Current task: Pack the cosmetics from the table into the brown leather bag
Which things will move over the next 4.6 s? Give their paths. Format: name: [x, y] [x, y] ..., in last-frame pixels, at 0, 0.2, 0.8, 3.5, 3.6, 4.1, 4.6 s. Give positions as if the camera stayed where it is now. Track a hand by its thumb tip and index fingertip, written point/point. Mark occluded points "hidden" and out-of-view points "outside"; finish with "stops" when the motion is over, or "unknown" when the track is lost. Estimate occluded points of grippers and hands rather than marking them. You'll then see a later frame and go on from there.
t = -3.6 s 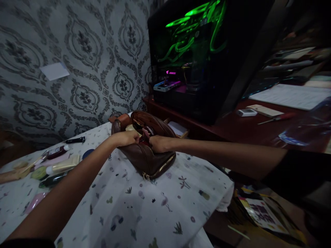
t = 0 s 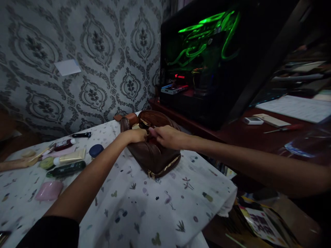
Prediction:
brown leather bag: [152, 146] [151, 146] [152, 144] [144, 147] stops
left hand: [144, 142]/[142, 144] [151, 141]/[144, 141] [153, 148]/[147, 146] [113, 181]/[116, 179] [112, 182]/[116, 179] [107, 190]/[109, 195] [99, 180]/[102, 183]
right hand: [157, 137]/[156, 139] [164, 147]/[163, 152] [171, 167]/[167, 166] unknown

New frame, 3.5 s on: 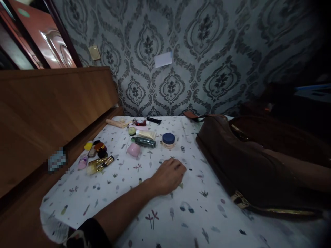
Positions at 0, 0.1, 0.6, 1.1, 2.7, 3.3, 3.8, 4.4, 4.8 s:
red jar with gold lid: [100, 147] [100, 147] [100, 147] [100, 147] [100, 147] [100, 147] [100, 147] [106, 148] [110, 148]
left hand: [183, 175]/[184, 174] [181, 175]/[184, 174] [172, 178]/[174, 183] [168, 165]/[169, 169] [148, 175]/[153, 175] [140, 152]/[141, 142] [119, 143]/[115, 137] [106, 142]/[106, 141] [109, 139]/[111, 143]

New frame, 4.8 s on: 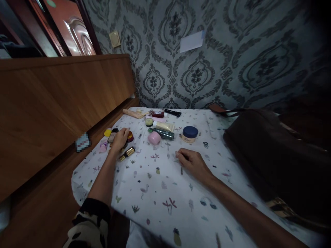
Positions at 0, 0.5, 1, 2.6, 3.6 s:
red jar with gold lid: [129, 136] [146, 142] [146, 151] [193, 156] [193, 155]
left hand: [128, 128]/[130, 131] [145, 138]/[146, 137] [148, 135]/[145, 143] [178, 115]/[178, 116] unknown
right hand: [176, 153]/[181, 162] [177, 153]/[181, 162] [176, 153]/[181, 161] [204, 146]/[192, 147] [198, 146]/[190, 150]

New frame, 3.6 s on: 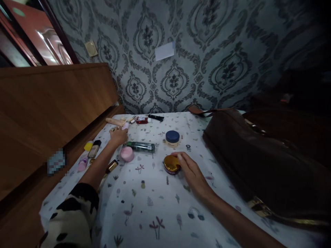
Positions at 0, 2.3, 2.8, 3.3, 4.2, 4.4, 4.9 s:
brown leather bag: [266, 165] [266, 165] [266, 165] [284, 162] [284, 166] stops
red jar with gold lid: [172, 164] [171, 163] [174, 165] [178, 168] [187, 170] [172, 166] [174, 167]
right hand: [177, 153]/[171, 157] [167, 165]/[167, 155] unknown

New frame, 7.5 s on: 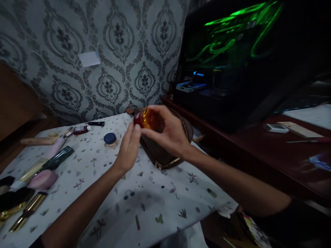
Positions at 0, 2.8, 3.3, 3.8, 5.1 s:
brown leather bag: [165, 148] [163, 131] [164, 131] [162, 131] [163, 137]
red jar with gold lid: [147, 121] hidden [174, 142] hidden hidden
left hand: [138, 122]/[144, 118] [174, 155]/[180, 150] [173, 157]/[179, 151] [174, 157]/[180, 151] [99, 134]/[99, 127]

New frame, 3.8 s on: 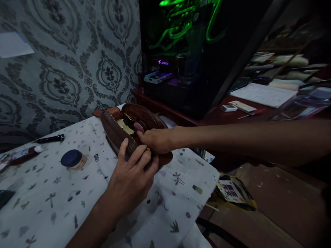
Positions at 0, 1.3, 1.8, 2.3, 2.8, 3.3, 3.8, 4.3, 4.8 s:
brown leather bag: [134, 135] [137, 142] stops
dark red bottle with white cap: [24, 156] [24, 156] [29, 155] [33, 154] [43, 159] [50, 163] [47, 182] [51, 203] [52, 233]
left hand: [152, 167]/[158, 157] [47, 159]/[46, 149] [37, 148]/[29, 144] [40, 151]/[33, 149] [42, 151]/[45, 156] [55, 167]/[48, 163] [51, 188]/[47, 178] [55, 210]/[55, 191] outside/[58, 221]
right hand: [149, 152]/[138, 138] [144, 145]/[138, 151] [70, 224]/[59, 233] [66, 205]/[68, 206] [68, 205]/[68, 207] [67, 205]/[68, 206] [68, 205]/[68, 206] [67, 206]/[67, 207] [67, 209]/[67, 209]

